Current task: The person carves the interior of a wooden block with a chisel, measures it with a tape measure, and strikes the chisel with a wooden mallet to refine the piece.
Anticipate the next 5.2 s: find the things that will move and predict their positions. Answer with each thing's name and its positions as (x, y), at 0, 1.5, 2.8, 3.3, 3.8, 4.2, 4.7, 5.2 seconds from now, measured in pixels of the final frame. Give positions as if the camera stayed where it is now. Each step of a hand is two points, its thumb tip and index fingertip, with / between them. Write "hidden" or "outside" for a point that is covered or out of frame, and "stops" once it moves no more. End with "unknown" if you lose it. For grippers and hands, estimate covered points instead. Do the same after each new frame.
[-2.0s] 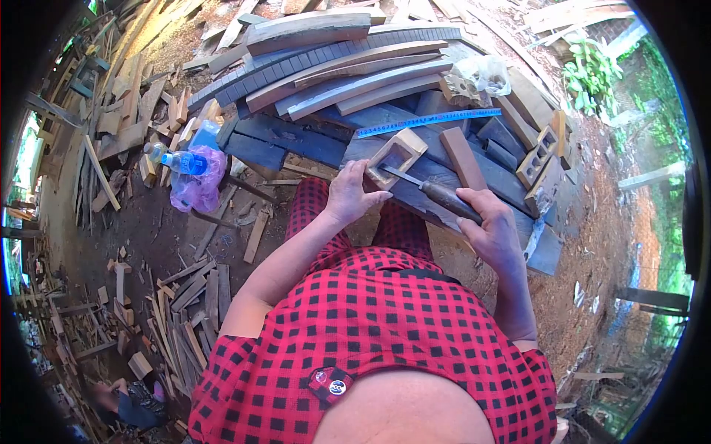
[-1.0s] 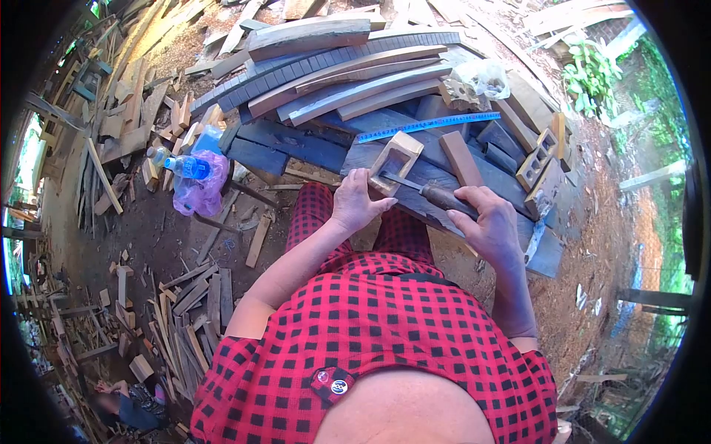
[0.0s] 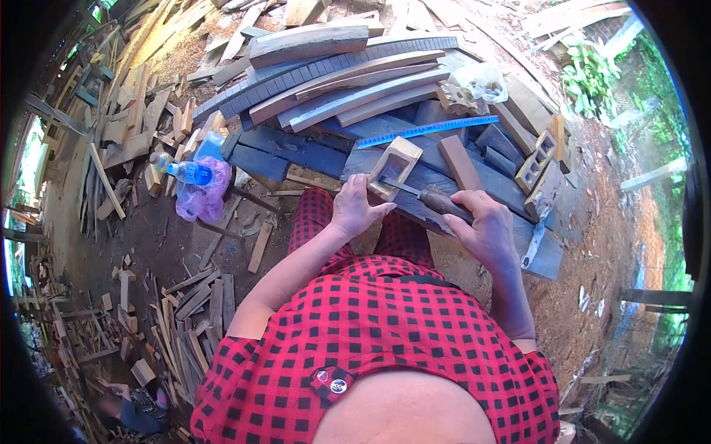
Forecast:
chisel with dark wooden handle: (435, 200) (440, 190) (442, 149) stops
hollowed pale wooden block: (394, 168) (398, 165) (404, 190) stops
long wooden mallet block: (545, 191) (545, 191) (545, 191) (545, 191) (545, 191) (545, 191) (551, 182) (604, 173)
short reddish-brown wooden block: (460, 164) (460, 164) (460, 164) (464, 169) (488, 162) (485, 168) stops
left hand: (391, 206)/(369, 179) (406, 204)/(376, 181) (459, 168)/(455, 154) (455, 167)/(450, 158) stops
right hand: (452, 219)/(457, 199) (454, 192)/(468, 187) (480, 191)/(499, 168) (463, 195)/(483, 183) (486, 185)/(507, 182) (532, 191)/(567, 192) (530, 198)/(562, 197) (587, 211)/(608, 192)

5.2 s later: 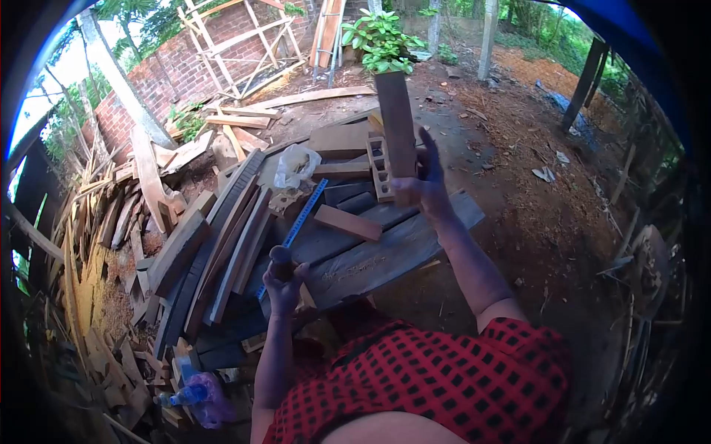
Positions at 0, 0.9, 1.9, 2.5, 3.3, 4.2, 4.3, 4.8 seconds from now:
chisel with dark wooden handle: (281, 266) (289, 264) (305, 267) (303, 270) (308, 274) (313, 290) (316, 298) (306, 299)
long wooden mallet block: (398, 131) (361, 132) (440, 172) (353, 243) (429, 190) (376, 201) (379, 208) (391, 215)
left hand: (304, 265)/(294, 264) (307, 270)/(298, 260) (315, 272)/(306, 267) (311, 275)/(302, 272) (315, 283)/(307, 278) (319, 297)/(308, 291) (321, 303)/(309, 296) (315, 301)/(301, 289)
right hand: (396, 186)/(407, 142) (335, 249)/(327, 173) (394, 245)/(387, 195) (357, 278)/(352, 240) (387, 262)/(384, 214) (372, 248)/(375, 208) (380, 241)/(386, 205) (392, 241)/(401, 211)

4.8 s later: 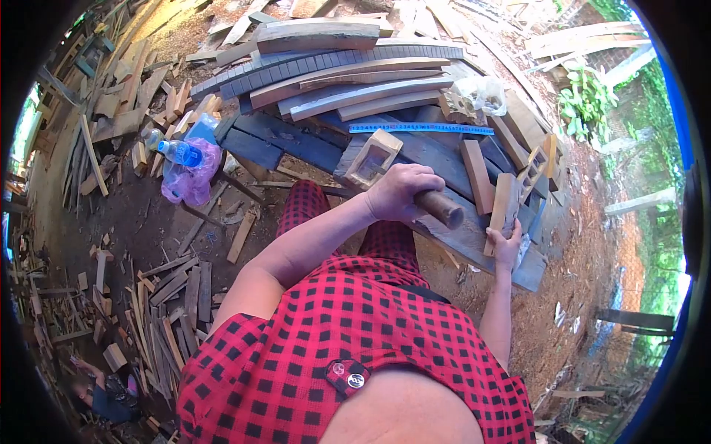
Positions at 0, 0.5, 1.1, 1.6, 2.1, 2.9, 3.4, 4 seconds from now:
chisel with dark wooden handle: (429, 201) (432, 192) (433, 182) (433, 170) (430, 169) (429, 170) (404, 131) (404, 107)
long wooden mallet block: (502, 212) (503, 212) (503, 211) (514, 209) (479, 193) (605, 244) (493, 215) (464, 219)
left hand: (430, 210)/(439, 190) (428, 200)/(439, 185) (431, 195)/(438, 178) (437, 185)/(434, 173) (436, 185)/(432, 171) (430, 185)/(428, 171) (422, 152)/(410, 143) (426, 131)/(414, 125)
right hand: (490, 230)/(514, 220) (490, 230)/(516, 219) (490, 230)/(508, 223) (493, 239)/(523, 195) (476, 243)/(510, 201) (556, 256)/(568, 213) (478, 242)/(490, 223) (455, 244)/(467, 225)

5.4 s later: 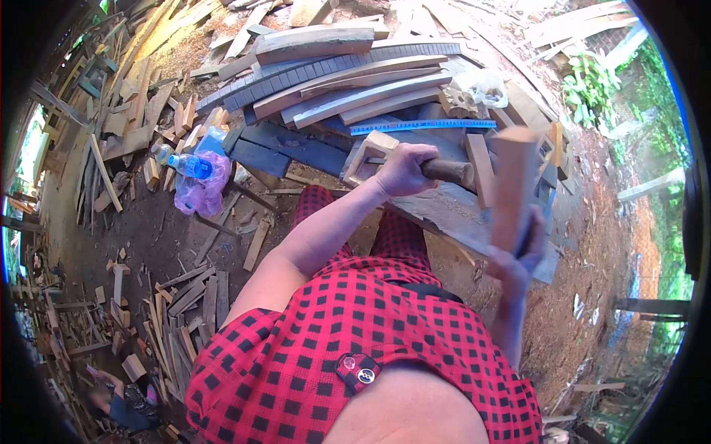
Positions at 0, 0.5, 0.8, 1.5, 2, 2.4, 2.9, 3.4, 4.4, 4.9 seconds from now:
chisel with dark wooden handle: (433, 169) (430, 169) (428, 168) (427, 175) (394, 132) (341, 79) (356, 97) (359, 106) (362, 99) (358, 103)
long wooden mallet block: (512, 195) (531, 194) (474, 194) (520, 191) (507, 203) (510, 202) (510, 203) (509, 203) (476, 57) (363, 36)
left hand: (436, 182)/(433, 167) (434, 184)/(429, 169) (431, 180)/(426, 166) (429, 186)/(424, 172) (419, 152)/(413, 140) (357, 81)/(356, 85) (375, 101)/(371, 100) (382, 110)/(372, 108) (388, 105)/(372, 101) (383, 99)/(369, 94)
right hand: (495, 250)/(526, 207) (506, 247)/(536, 201) (480, 241)/(509, 201) (498, 227)/(517, 194) (497, 221)/(521, 213) (498, 220)/(520, 214) (496, 220)/(520, 214) (497, 220)/(521, 213) (479, 126)/(492, 63) (410, 96)/(406, 43)

